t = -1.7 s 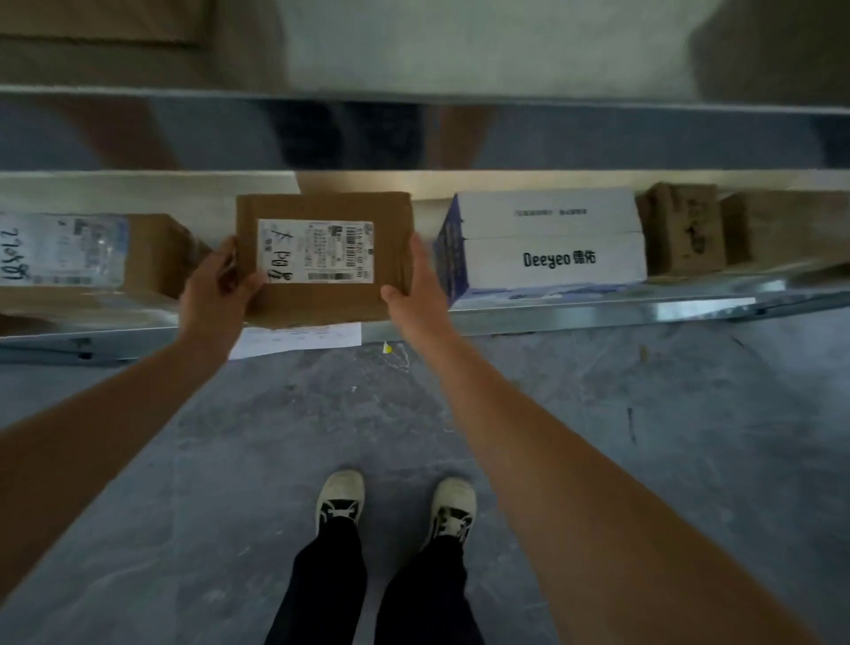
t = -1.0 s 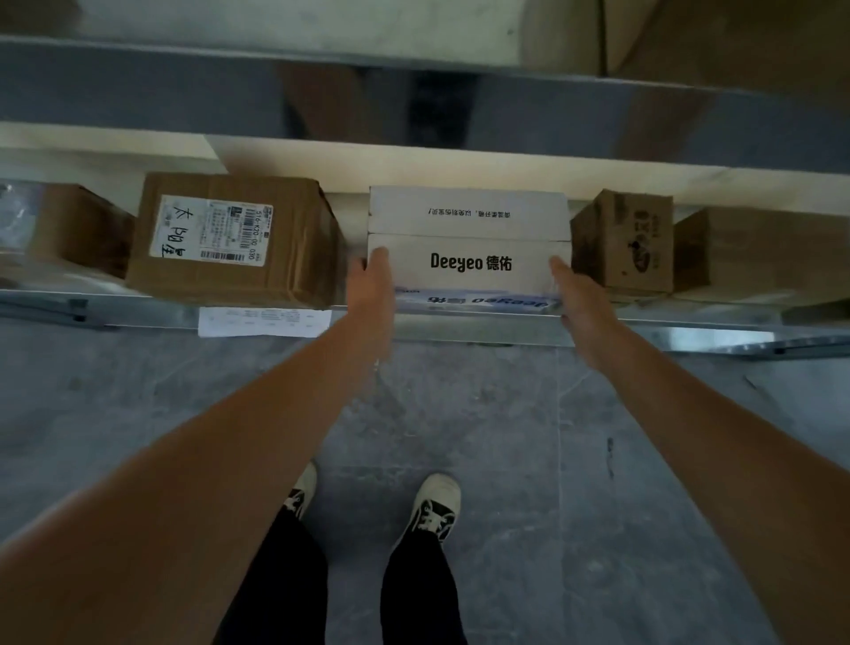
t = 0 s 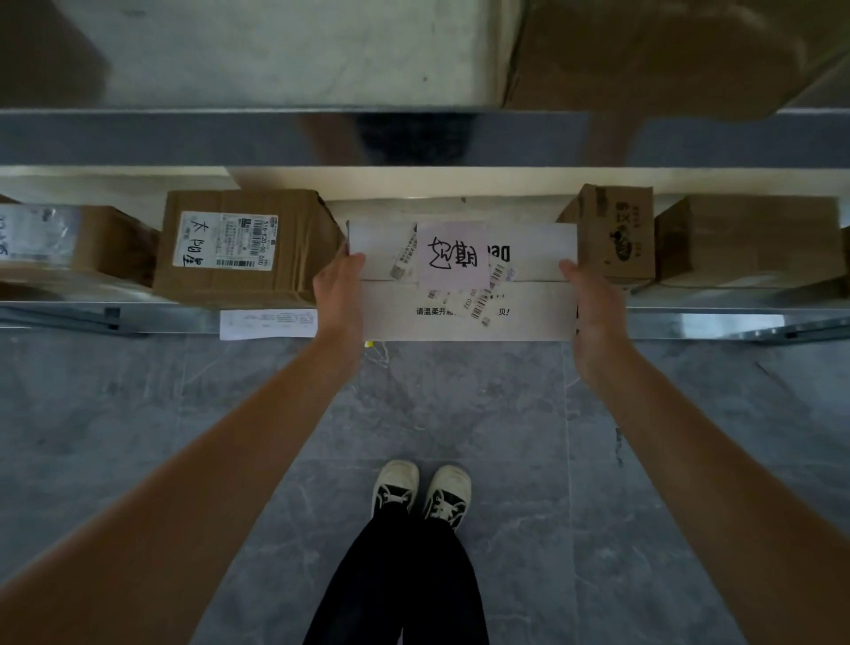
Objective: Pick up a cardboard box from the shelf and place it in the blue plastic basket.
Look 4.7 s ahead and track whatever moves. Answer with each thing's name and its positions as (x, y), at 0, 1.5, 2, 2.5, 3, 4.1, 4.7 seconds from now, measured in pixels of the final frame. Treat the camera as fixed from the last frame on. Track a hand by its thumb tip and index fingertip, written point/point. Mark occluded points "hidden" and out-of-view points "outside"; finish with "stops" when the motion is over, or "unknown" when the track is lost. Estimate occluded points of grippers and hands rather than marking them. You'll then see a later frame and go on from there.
white Deeyeo box: (465, 281) outside outside outside outside outside outside

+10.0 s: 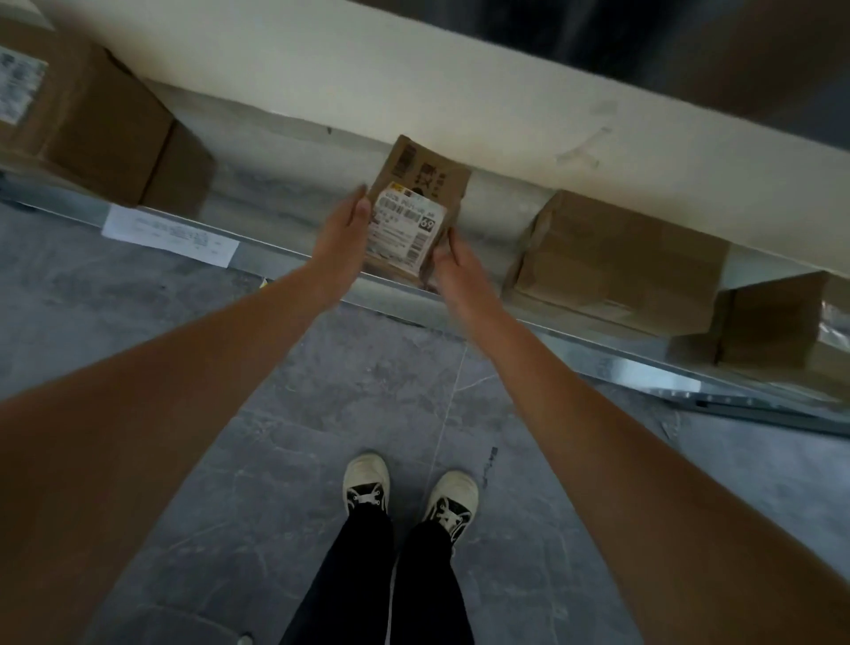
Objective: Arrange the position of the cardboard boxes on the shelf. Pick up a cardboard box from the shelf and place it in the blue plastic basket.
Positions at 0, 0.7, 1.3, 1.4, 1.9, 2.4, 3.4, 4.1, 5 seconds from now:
flat brown box with handwritten note: (622, 263) (623, 284) (629, 328) (623, 335) (689, 385) outside hidden hidden outside
left hand: (364, 203)/(377, 199) (529, 266)/(554, 264) (575, 278)/(544, 268) (586, 294)/(518, 283) (629, 463)/(592, 421) outside unknown
right hand: (435, 243)/(437, 218) (785, 306)/(734, 309) (778, 359)/(785, 333) (769, 366)/(779, 335) (755, 477)/(757, 437) outside unknown

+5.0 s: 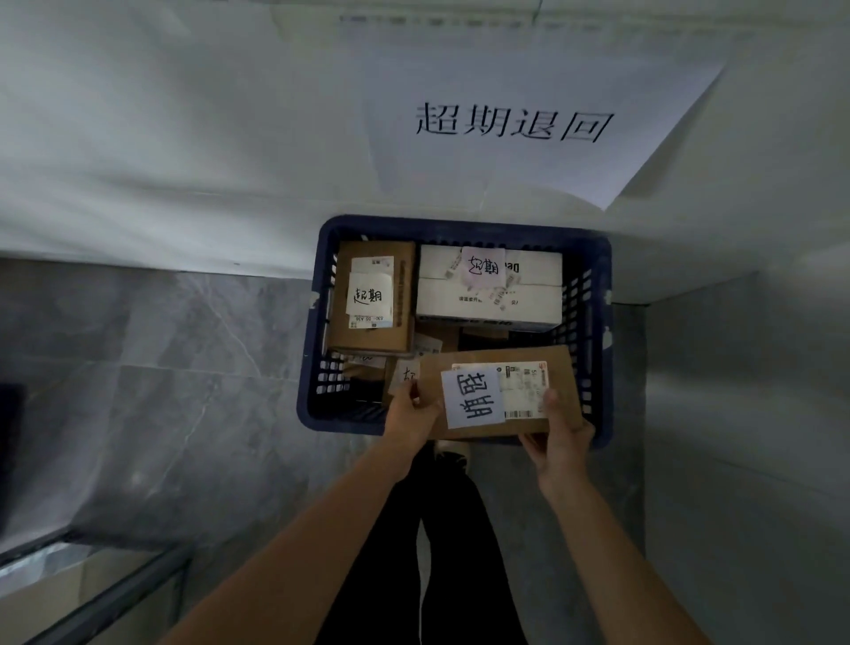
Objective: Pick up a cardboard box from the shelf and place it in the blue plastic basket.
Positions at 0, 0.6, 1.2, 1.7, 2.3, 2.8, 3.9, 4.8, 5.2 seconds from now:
flat brown box with handwritten note: (497, 392) (471, 354) (471, 354) (453, 361) stops
left hand: (440, 399)/(421, 382) (430, 380)/(413, 374) (409, 385)/(396, 373) (316, 407)/(278, 342) outside outside outside outside outside
right hand: (542, 392)/(557, 403) (504, 366)/(511, 374) (513, 355)/(539, 361) (383, 322)/(400, 254) outside outside outside outside outside

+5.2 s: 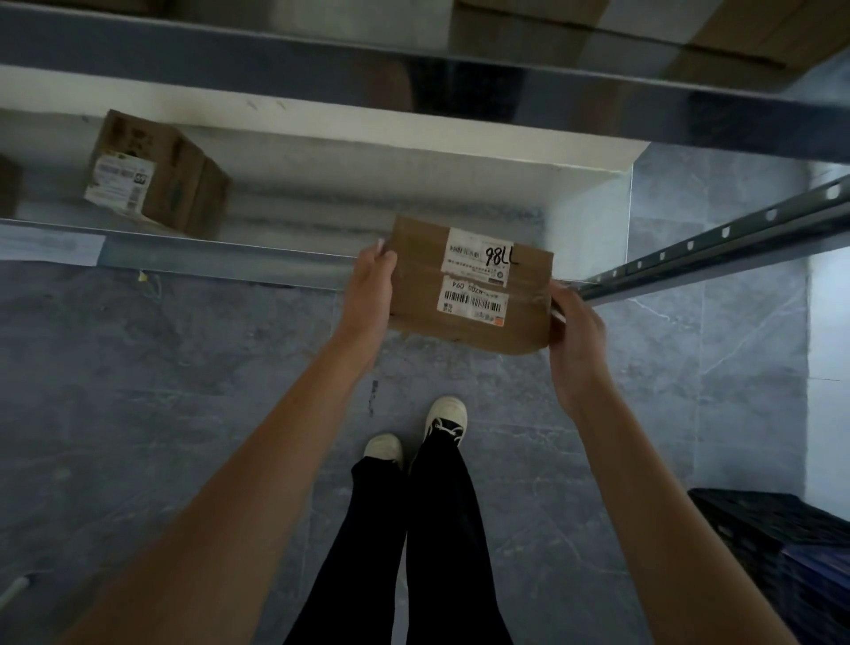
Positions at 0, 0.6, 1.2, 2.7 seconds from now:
taped brown box marked 7786: (470, 285) (499, 427) (753, 579) outside
left hand: (387, 252)/(400, 246) (445, 389)/(448, 371) (744, 525)/(724, 493) outside
right hand: (546, 291)/(528, 296) (549, 466)/(542, 448) outside/(813, 628) outside

